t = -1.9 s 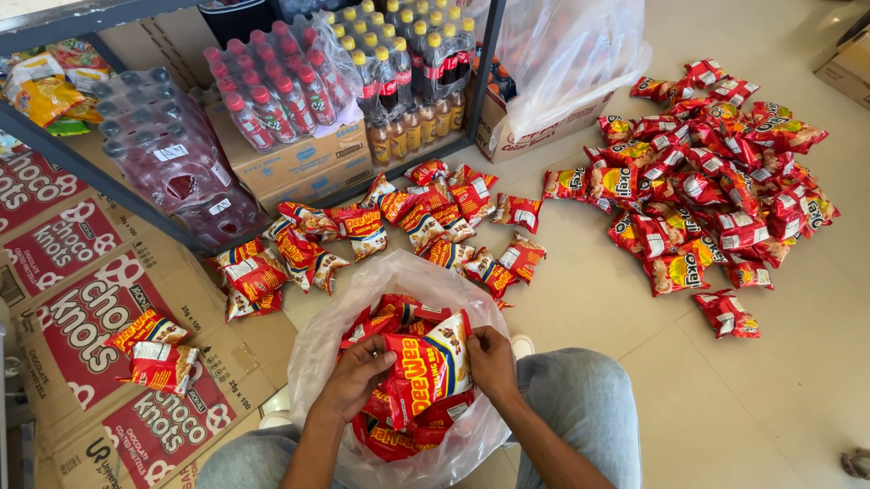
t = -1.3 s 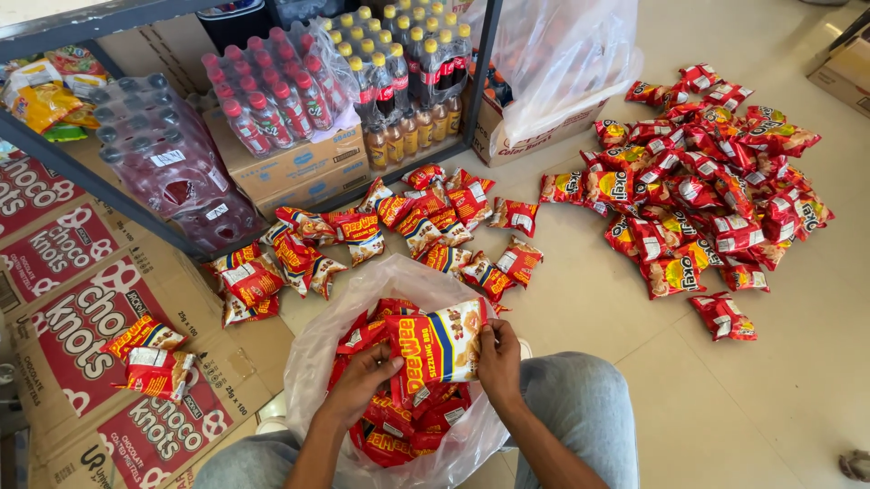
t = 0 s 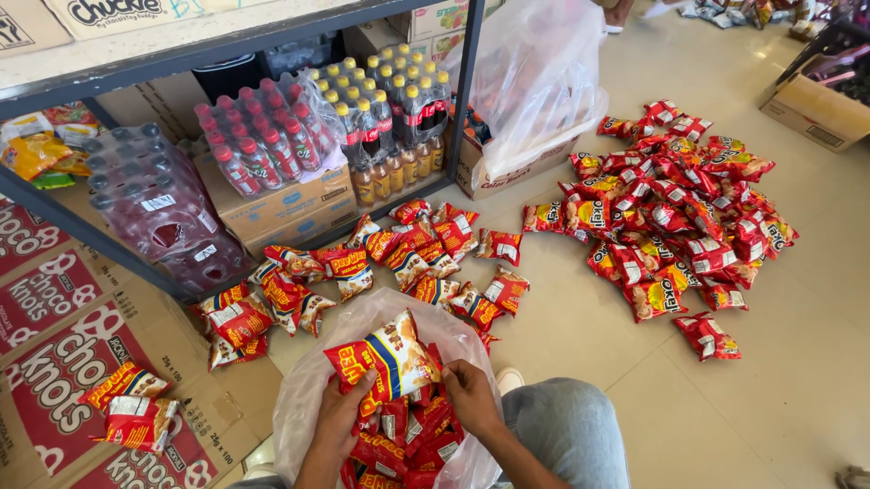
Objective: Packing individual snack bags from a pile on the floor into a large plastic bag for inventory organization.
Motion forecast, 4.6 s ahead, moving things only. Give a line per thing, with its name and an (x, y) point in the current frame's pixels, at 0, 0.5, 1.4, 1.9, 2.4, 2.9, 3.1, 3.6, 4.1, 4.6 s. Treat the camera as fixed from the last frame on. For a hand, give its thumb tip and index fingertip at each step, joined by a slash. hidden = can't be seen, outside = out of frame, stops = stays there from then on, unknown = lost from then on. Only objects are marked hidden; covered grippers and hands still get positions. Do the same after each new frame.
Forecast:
red PeeWee snack bag: (385, 360) (414, 388) (422, 398) (421, 409) (422, 407) stops
left hand: (372, 373)/(370, 373) (396, 392)/(396, 383) (387, 386)/(390, 382) (379, 376)/(377, 388) (378, 376)/(379, 386) (380, 378)/(390, 383) (385, 383)/(377, 394) (379, 379)/(377, 402) (383, 380)/(380, 404) (391, 384)/(398, 405)
right hand: (444, 371)/(440, 378) (428, 388)/(427, 377) (434, 384)/(434, 383) (429, 388)/(430, 386) (439, 372)/(432, 387) (442, 370)/(438, 381) (443, 368)/(437, 378) (440, 371)/(435, 377) (432, 378)/(437, 376) (432, 380)/(433, 379)

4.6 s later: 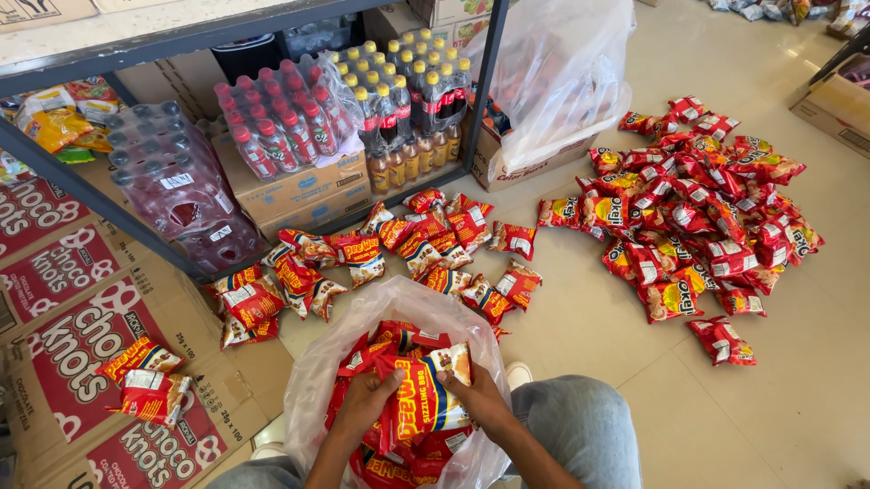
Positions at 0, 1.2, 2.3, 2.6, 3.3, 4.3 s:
red PeeWee snack bag: (427, 391) (427, 387) (394, 352) (407, 359) (428, 406) hidden
large translucent plastic bag of snacks: (398, 394) (398, 394) (402, 407) stops
left hand: (399, 372)/(406, 394) (406, 378)/(409, 374) (378, 383)/(377, 340) (392, 393)/(395, 349) (399, 426)/(425, 398) (415, 355)/(418, 341)
right hand: (441, 371)/(441, 369) (440, 369)/(440, 363) (483, 363)/(489, 359) (488, 360)/(500, 357) (475, 355)/(490, 341) (451, 364)/(454, 358)

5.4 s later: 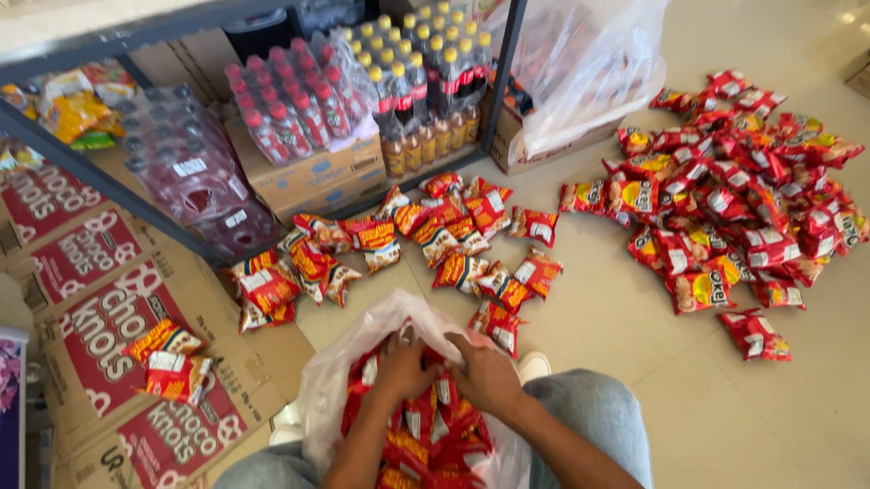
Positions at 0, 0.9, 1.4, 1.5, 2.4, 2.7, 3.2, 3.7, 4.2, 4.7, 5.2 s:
red PeeWee snack bag: (496, 326) (496, 326) (496, 326) (488, 319) (415, 273) (418, 327) (423, 373) (427, 368) (426, 366) (422, 363) (438, 344)
large translucent plastic bag of snacks: (413, 405) (413, 317) (425, 283) (424, 281) (420, 373) stops
left hand: (440, 369)/(427, 336) (432, 344)/(423, 328) (428, 338)/(420, 329) (427, 339)/(419, 330) (386, 292)/(405, 303) (375, 293)/(392, 298) (389, 356)/(371, 320) (399, 355)/(394, 324) (383, 331)/(389, 332) (376, 326)/(383, 328) (392, 335)/(396, 339)
right hand: (448, 367)/(447, 340) (502, 326)/(511, 320) (499, 347)/(534, 330) (499, 349)/(528, 328) (444, 299)/(449, 293) (452, 355)/(446, 348) (470, 387)/(475, 387) (470, 347)/(474, 333) (460, 357)/(453, 349) (448, 374)/(439, 346) (462, 352)/(454, 346)

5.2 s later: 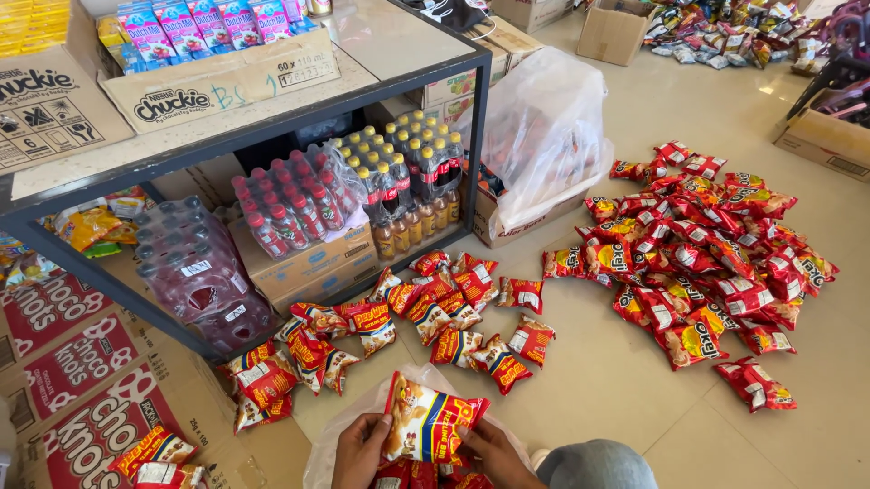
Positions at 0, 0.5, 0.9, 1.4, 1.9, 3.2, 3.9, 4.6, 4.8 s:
red PeeWee snack bag: (434, 420) (439, 411) (436, 412) (440, 412) (432, 404) (436, 411) (422, 402) (420, 426) (426, 427)
left hand: (387, 417)/(393, 422) (392, 421)/(397, 425) (386, 421)/(394, 428) (394, 424)/(406, 437) (386, 419)/(402, 433) (383, 417)/(395, 426) (368, 420)/(370, 438) (385, 448)/(401, 444) (392, 455)/(406, 454)
right hand: (461, 429)/(453, 423) (472, 414)/(461, 415) (470, 414)/(459, 417) (475, 411)/(462, 416) (470, 422)/(466, 419) (453, 453)/(451, 438) (459, 433)/(466, 434) (471, 421)/(463, 423) (470, 426)/(463, 419)

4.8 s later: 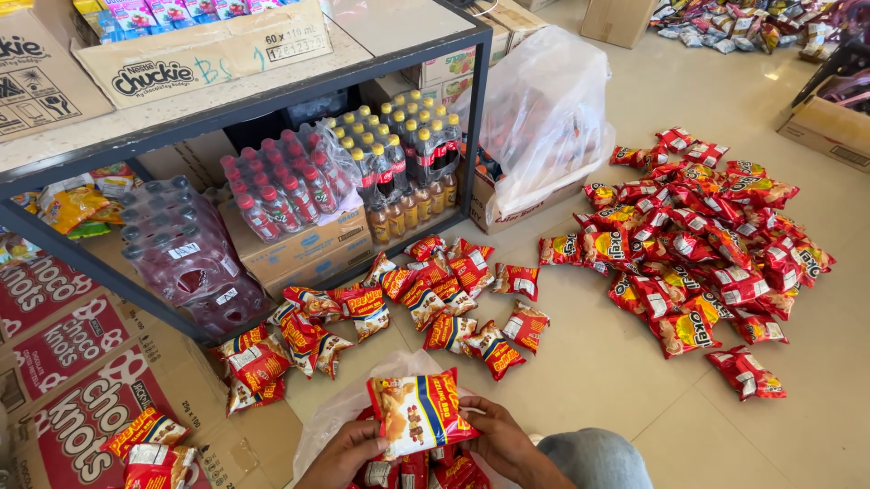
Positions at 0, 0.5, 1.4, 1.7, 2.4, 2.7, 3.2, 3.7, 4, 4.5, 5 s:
red PeeWee snack bag: (420, 413) (414, 407) (415, 406) (429, 412) (421, 429) (428, 416) (417, 446) (399, 408) (412, 433) (452, 470) hidden
large translucent plastic bag of snacks: (401, 459) (401, 459) (401, 459) (401, 459) (401, 459) (401, 459) (401, 459) (413, 464) (420, 465) (418, 464) (402, 466)
left hand: (386, 440)/(400, 439) (370, 407)/(388, 414) (364, 407)/(381, 412) (386, 419)/(382, 433) (372, 407)/(367, 426) (379, 412)/(376, 431) (409, 452)/(405, 417) (390, 436)/(387, 403) (401, 451)/(401, 417) outside/(466, 461) (438, 459)/(463, 437)
right hand: (464, 412)/(458, 405) (458, 417)/(452, 416) (455, 409)/(437, 400) (460, 407)/(445, 406) (448, 422)/(438, 415) (454, 414)/(446, 408) (443, 440)/(437, 426) (468, 435)/(480, 405) (483, 402)/(494, 391) (490, 394)/(493, 388) (469, 433)/(473, 431)

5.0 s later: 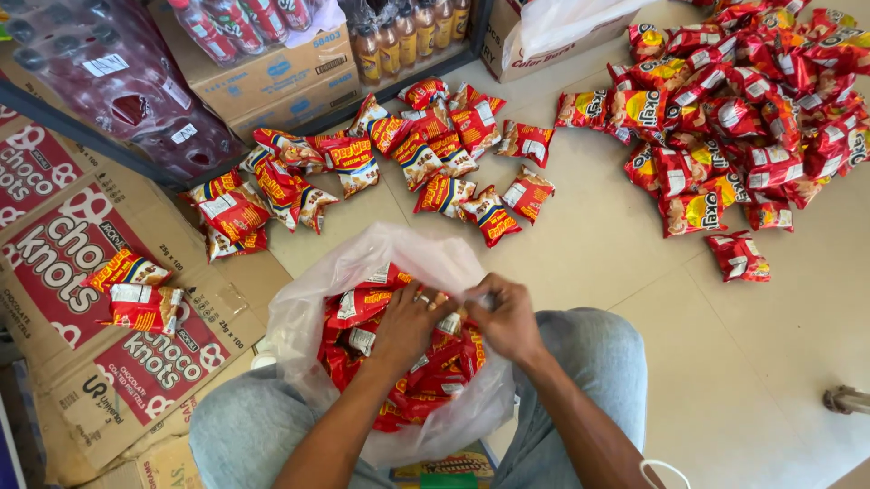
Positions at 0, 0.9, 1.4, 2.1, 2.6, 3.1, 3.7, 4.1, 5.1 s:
red PeeWee snack bag: (144, 307) (144, 307) (144, 307) (144, 307) (265, 315) (272, 308) (408, 363) (408, 320) hidden
large translucent plastic bag of snacks: (394, 342) (399, 328) (406, 315) (361, 293) (384, 283) (401, 302) (401, 302) (408, 306) (431, 312)
left hand: (431, 321)/(459, 302) (466, 288)/(471, 257) (413, 314)/(415, 265) (184, 350)/(122, 344) (236, 317)/(243, 314) (251, 318)/(255, 275) (380, 396)/(385, 325) (400, 331)/(377, 293) (510, 348)/(497, 329)
right hand: (466, 301)/(470, 298) (452, 315)/(458, 317) (488, 270)/(510, 245) (291, 333)/(283, 289) (302, 343)/(295, 308) (353, 306)/(331, 311) (448, 326)/(429, 327) (515, 398)/(520, 398) (519, 328)/(518, 316)

